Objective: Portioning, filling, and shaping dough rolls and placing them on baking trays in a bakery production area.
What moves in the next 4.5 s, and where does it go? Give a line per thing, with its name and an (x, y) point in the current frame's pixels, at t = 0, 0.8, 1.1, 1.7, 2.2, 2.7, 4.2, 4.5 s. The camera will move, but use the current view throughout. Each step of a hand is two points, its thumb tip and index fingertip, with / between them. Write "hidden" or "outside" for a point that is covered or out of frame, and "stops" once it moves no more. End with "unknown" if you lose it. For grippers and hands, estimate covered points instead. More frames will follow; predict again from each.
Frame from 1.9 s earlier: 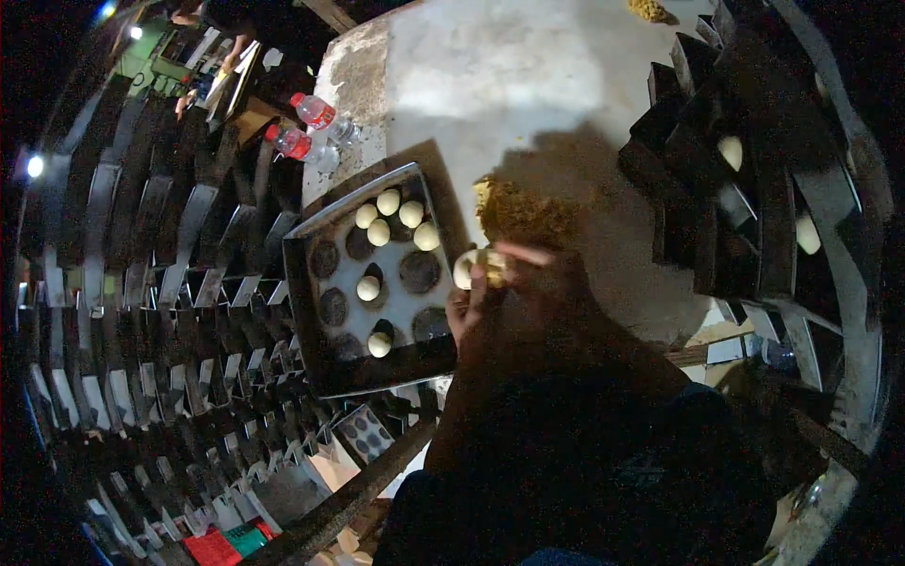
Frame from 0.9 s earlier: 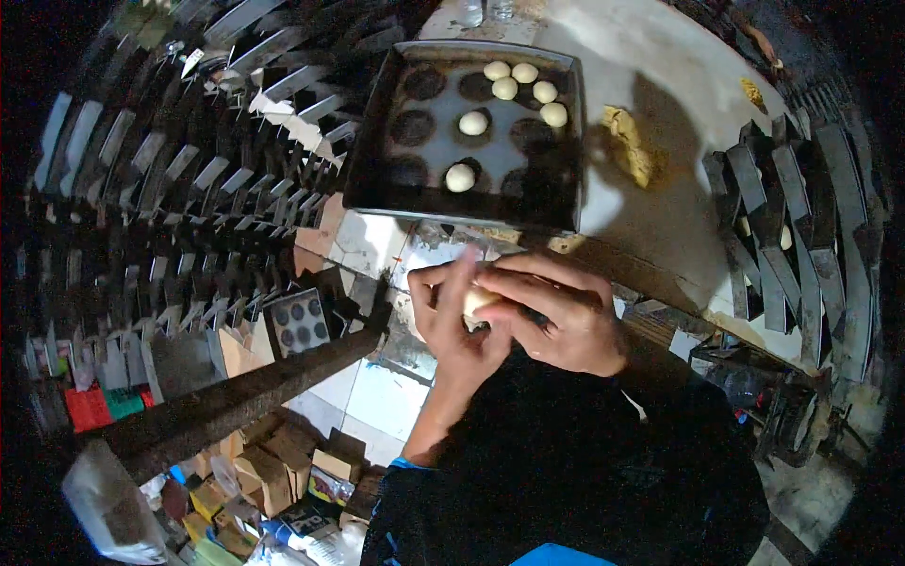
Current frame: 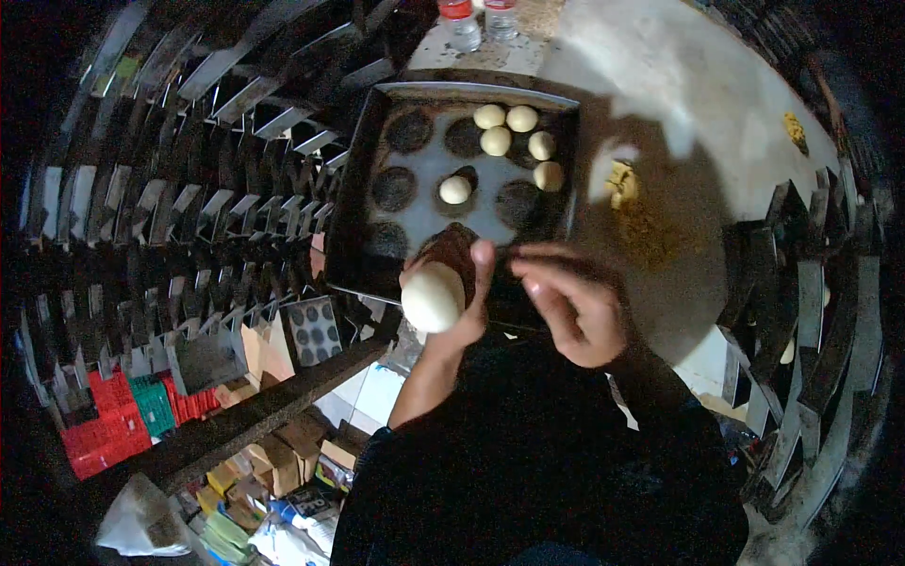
pale dough ball: (433, 299) (381, 191) stops
pale dough ball: (495, 140) (495, 140) (495, 140) (607, 272) (465, 397) (531, 363) (419, 477) (390, 477)
left hand: (496, 261)/(476, 263) (319, 241)/(314, 229) (488, 159)/(465, 146) (607, 287)/(594, 230) (475, 394)/(486, 369) (499, 355)/(526, 331) (441, 469)/(433, 445) (420, 471)/(403, 440)
right hand: (520, 303)/(513, 290) (374, 216)/(361, 179) (503, 268)/(498, 250) (604, 334)/(612, 279) (483, 357)/(479, 343) (618, 235)/(621, 210) (444, 464)/(440, 441) (420, 477)/(411, 466)

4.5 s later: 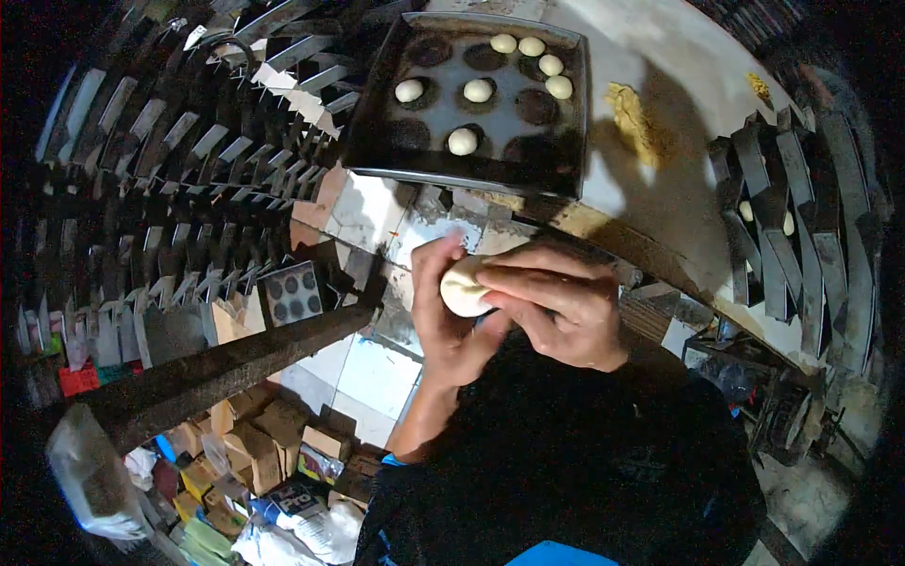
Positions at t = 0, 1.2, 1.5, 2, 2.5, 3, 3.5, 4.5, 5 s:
pale dough ball: (467, 286) (471, 82) (425, 54) (429, 47) stops
pale dough ball: (503, 44) (503, 44) (503, 44) (503, 44) (630, 131) (557, 170) (537, 209) (608, 120) (506, 177)
left hand: (491, 304)/(474, 247) (495, 145)/(484, 121) (326, 136)/(316, 128) (498, 65)/(483, 64) (649, 135)/(621, 84) (609, 169)/(567, 114) (521, 202)/(542, 201) (612, 116)/(608, 115) (515, 192)/(489, 137)
right hand: (495, 306)/(492, 270) (474, 74)/(462, 73) (422, 68)/(417, 50) (569, 92)/(574, 84) (633, 143)/(625, 140) (586, 151)/(576, 132) (555, 159)/(543, 164) (645, 131)/(640, 123) (550, 176)/(555, 154)

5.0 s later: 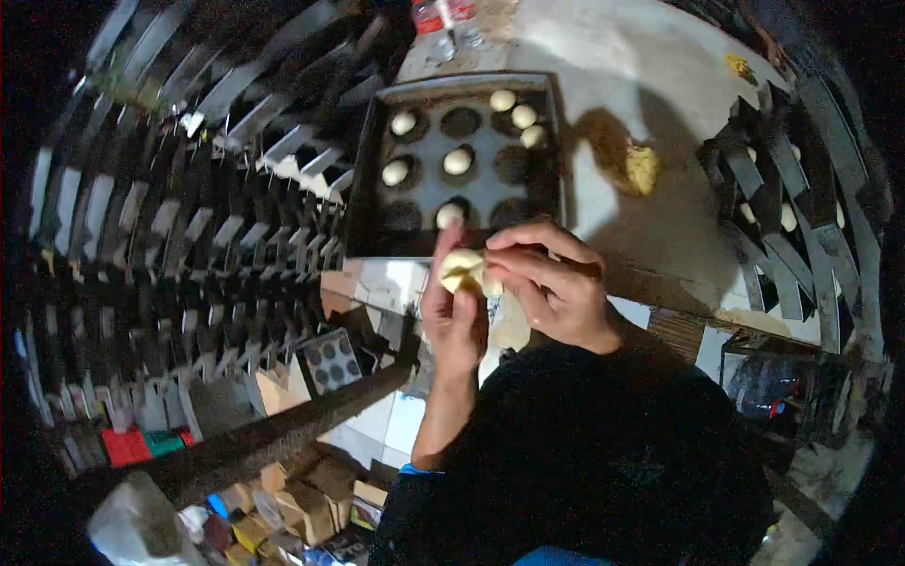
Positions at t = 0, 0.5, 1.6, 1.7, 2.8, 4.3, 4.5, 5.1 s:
pale dough ball: (467, 270) (444, 359) (419, 279) (418, 274) (389, 224) stops
pale dough ball: (533, 137) (533, 137) (533, 137) (533, 137) (559, 141) (567, 208) (588, 182) (569, 178)
left hand: (469, 290)/(449, 232) (472, 357)/(435, 315) (467, 253)/(461, 241) (446, 269)/(435, 256) (547, 137)/(541, 135) (550, 206)/(563, 201) (579, 180)/(583, 181) (567, 175)/(569, 171)
right hand: (503, 264)/(502, 244) (445, 368)/(440, 345) (438, 260)/(415, 246) (408, 256)/(395, 251) (629, 195)/(626, 187) (611, 176)/(610, 164) (621, 157)/(616, 152) (602, 183)/(596, 176)

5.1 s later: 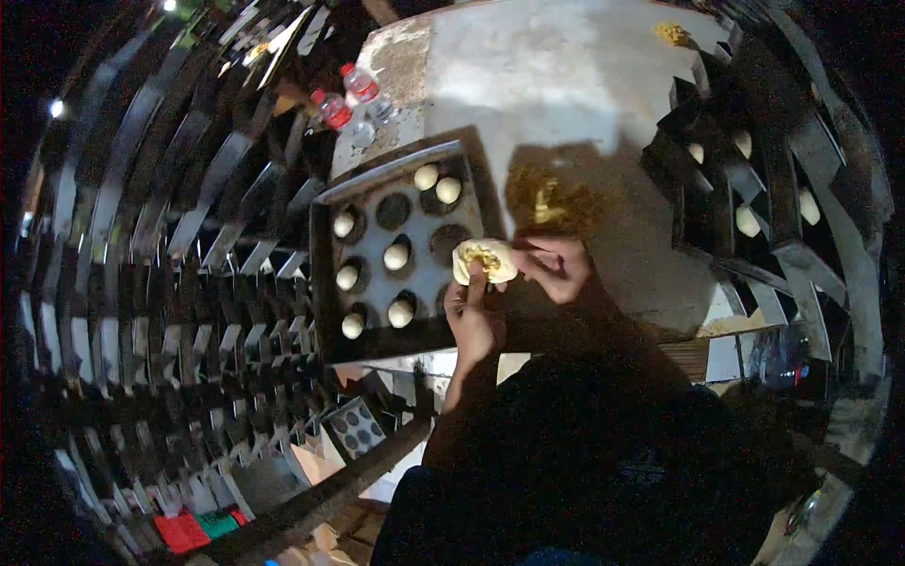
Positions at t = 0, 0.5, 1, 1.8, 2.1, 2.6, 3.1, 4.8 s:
pale dough ball: (485, 262) (376, 433) (394, 406) (403, 298) (371, 294) (392, 207) stops
pale dough ball: (426, 177) (426, 177) (426, 177) (426, 177) (426, 177) (426, 177) (421, 168) (478, 255)
left hand: (476, 267)/(483, 254) (369, 452)/(362, 411) (424, 407)/(368, 380) (435, 266)/(422, 269) (382, 283)/(374, 269) (309, 284)/(300, 272) (451, 167)/(429, 157) (462, 261)/(480, 252)
right hand: (517, 260)/(513, 250) (396, 433)/(381, 422) (401, 426)/(388, 406) (442, 285)/(431, 273) (354, 300)/(349, 283) (388, 223)/(381, 196) (570, 243)/(571, 233) (543, 203)/(543, 201)

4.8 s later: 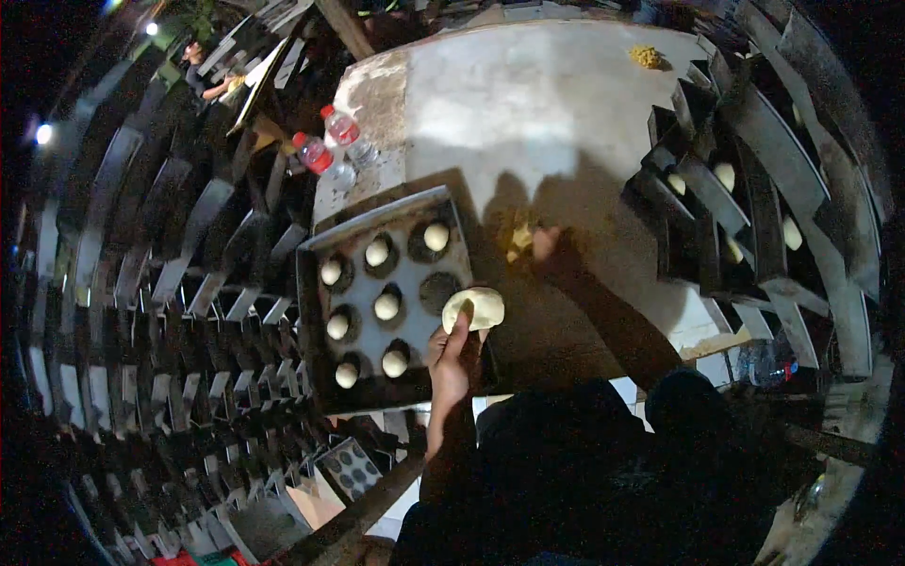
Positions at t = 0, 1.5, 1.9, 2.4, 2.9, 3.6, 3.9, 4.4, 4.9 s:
pale dough ball: (474, 310) (370, 493) (432, 439) (407, 372) (430, 301) (434, 289) stops
pale dough ball: (436, 236) (436, 236) (436, 236) (436, 236) (436, 236) (445, 227) (525, 277) (465, 436) (473, 435)
left hand: (459, 317)/(475, 305) (401, 484)/(373, 469) (419, 445)/(445, 402) (454, 347)/(430, 328) (377, 370)/(366, 349) (458, 234)/(442, 242) (485, 276)/(483, 257) (471, 441)/(445, 405) (457, 431)/(476, 420)
right hand: (529, 246)/(529, 243) (392, 494)/(377, 475) (459, 431)/(448, 395) (455, 358)/(444, 344) (436, 331)/(426, 299) (506, 319)/(509, 293) (548, 297)/(546, 281) (471, 421)/(459, 404) (469, 386)/(462, 378)

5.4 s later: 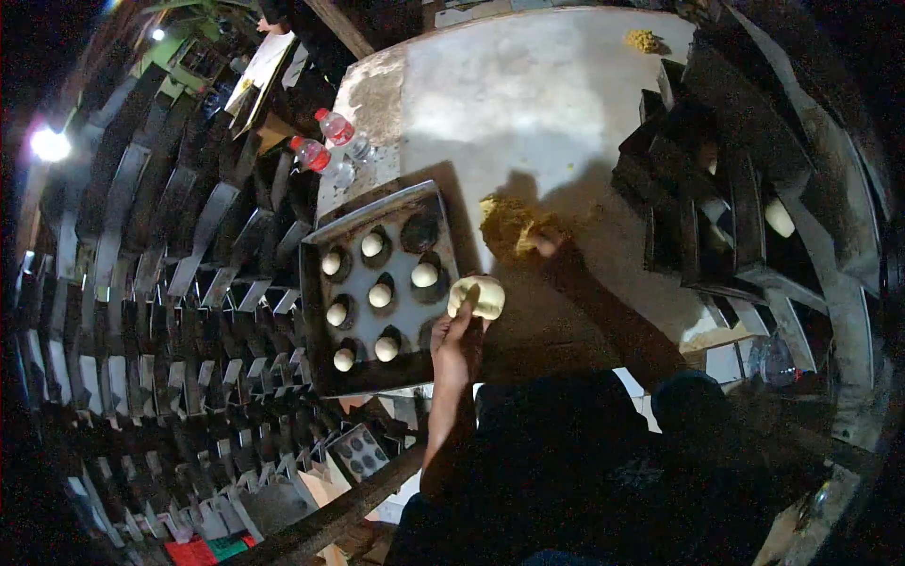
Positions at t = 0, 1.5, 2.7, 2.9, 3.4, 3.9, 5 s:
pale dough ball: (477, 297) (355, 487) (437, 385) (432, 351) (423, 322) (423, 322) hidden
left hand: (460, 307)/(472, 295) (376, 487)/(348, 472) (471, 366)/(457, 356) (470, 403)/(448, 390) (525, 465)/(508, 460) (738, 412)/(740, 402) (777, 295)/(774, 276)
right hand: (532, 251)/(530, 239) (366, 499)/(352, 481) (436, 387)/(418, 375) (435, 356)/(421, 344) (491, 429)/(470, 418) (725, 419)/(726, 414) (817, 139)/(821, 131)

